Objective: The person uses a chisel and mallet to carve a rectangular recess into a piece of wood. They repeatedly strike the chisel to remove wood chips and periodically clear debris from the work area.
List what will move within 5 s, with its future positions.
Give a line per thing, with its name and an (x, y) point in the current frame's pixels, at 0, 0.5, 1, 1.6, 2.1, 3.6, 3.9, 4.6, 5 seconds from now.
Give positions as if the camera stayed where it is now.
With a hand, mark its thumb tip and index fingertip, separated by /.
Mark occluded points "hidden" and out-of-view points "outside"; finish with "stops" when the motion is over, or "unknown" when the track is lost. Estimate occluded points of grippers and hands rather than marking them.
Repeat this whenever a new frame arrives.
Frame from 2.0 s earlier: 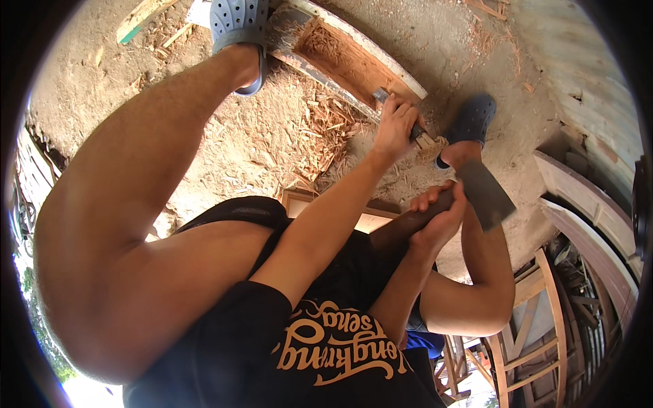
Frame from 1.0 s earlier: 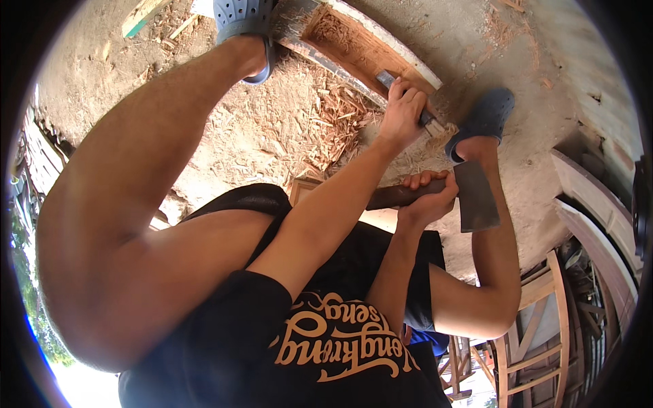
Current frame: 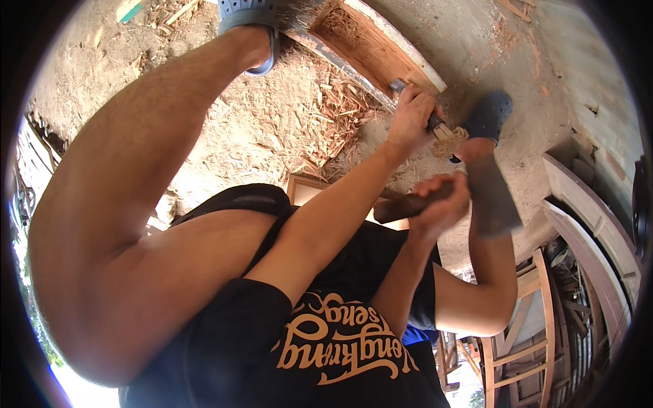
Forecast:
steel chisel with frayed wooden handle: (428, 115) (432, 120) (429, 120) (429, 111) (428, 111) (433, 108) (425, 108) (426, 102) (428, 119)
hatchet with dark wooden handle (mallet): (452, 194) (446, 195) (447, 200) (448, 204) (452, 208) (446, 192) (435, 184) (440, 185) (429, 215)
left hand: (439, 117)/(434, 113) (440, 124)/(439, 118) (436, 125)/(435, 119) (439, 113)/(437, 106) (436, 115)/(441, 102) (438, 113)/(441, 106) (437, 107)/(436, 104) (431, 98)/(435, 93) (435, 122)/(440, 117)
right hand: (457, 172)/(445, 171) (452, 173)/(439, 177) (459, 184)/(447, 184) (463, 184)/(451, 188) (467, 190)/(455, 190) (458, 173)/(449, 178) (451, 168)/(443, 174) (449, 159)/(442, 166) (439, 194)/(432, 198)

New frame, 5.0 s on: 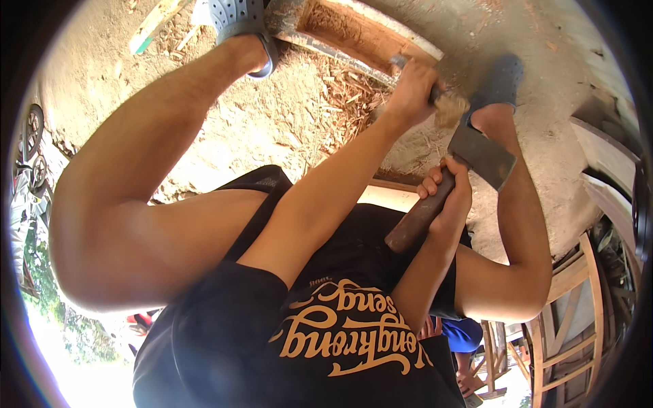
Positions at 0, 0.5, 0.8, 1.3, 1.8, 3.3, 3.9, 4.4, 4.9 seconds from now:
steel chisel with frayed wooden handle: (428, 89) (354, 15) (334, 23) (334, 45) (331, 49) (384, 53) (415, 85) (424, 74) (421, 76)
hatchet with dark wooden handle (mallet): (446, 185) (388, 193) (382, 184) (376, 180) (369, 175) (379, 173) (482, 218) (513, 231) (507, 199)
left hand: (437, 91)/(439, 83) (383, 15)/(380, 17) (348, 33)/(327, 28) (331, 55)/(338, 30) (327, 57)/(345, 32) (402, 63)/(401, 57) (415, 102)/(420, 81) (424, 84)/(427, 70) (430, 90)/(424, 67)
right hand: (452, 159)/(445, 165) (396, 165)/(391, 170) (388, 162)/(386, 165) (377, 158)/(374, 163) (366, 155)/(365, 162) (378, 154)/(378, 159) (476, 204)/(484, 189) (524, 205)/(525, 195) (515, 170)/(501, 180)

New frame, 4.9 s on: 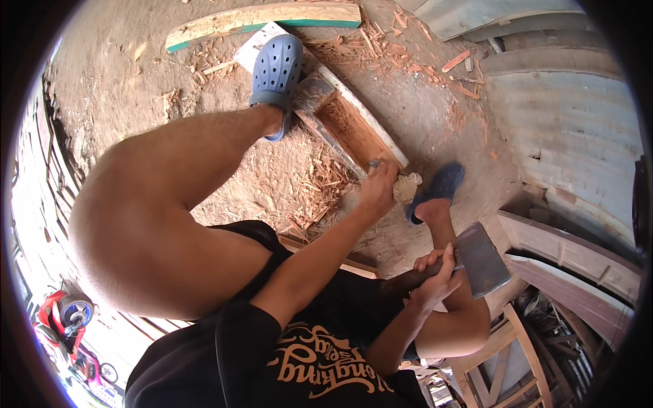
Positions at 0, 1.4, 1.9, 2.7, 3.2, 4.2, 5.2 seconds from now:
hatchet with dark wooden handle (mallet): (446, 265) (422, 232) (455, 208) (414, 235) (426, 224) (404, 217) (416, 234)
left hand: (394, 188)/(395, 171) (416, 184)/(406, 165) (408, 183)/(402, 162) (406, 186)/(405, 176) (408, 182)/(404, 162) (405, 178)/(405, 168) (409, 183)/(410, 177)
right hand: (452, 247)/(442, 254) (422, 218)/(418, 220) (475, 185)/(452, 186) (418, 206)/(411, 219) (433, 206)/(422, 213) (418, 199)/(405, 215) (415, 216)/(411, 224)

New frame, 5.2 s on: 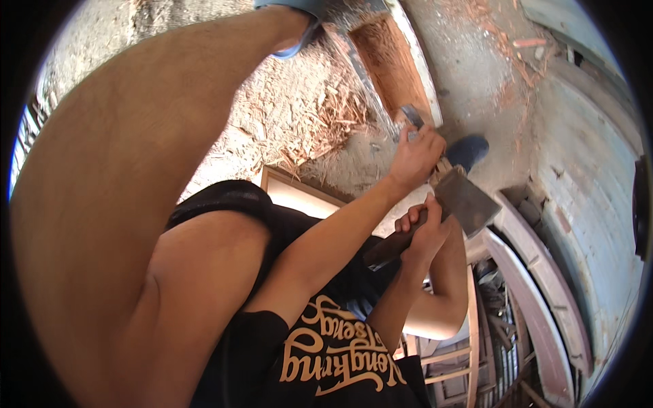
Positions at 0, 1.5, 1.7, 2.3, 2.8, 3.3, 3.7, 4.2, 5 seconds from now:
steel chisel with frayed wooden handle: (428, 147) (443, 139) (438, 141) (426, 148) (438, 142) (435, 144) (432, 141) (426, 147) (435, 147)
hatchet with dark wooden handle (mallet): (428, 220) (440, 235) (451, 234) (446, 236) (445, 239) (442, 231) (434, 216) (434, 227) (438, 241)
left hand: (437, 154)/(441, 149) (448, 152)/(462, 147) (446, 158)/(458, 154) (433, 168)/(442, 164) (448, 166)/(457, 155) (443, 166)/(450, 157) (443, 165)/(449, 159) (435, 173)/(445, 165) (446, 167)/(452, 161)
right hand: (434, 201)/(427, 206) (453, 217)/(438, 218) (465, 216)/(450, 217) (456, 225)/(447, 218) (456, 228)/(445, 221) (459, 215)/(444, 214) (446, 196)/(434, 200) (443, 204)/(433, 209) (454, 224)/(442, 225)

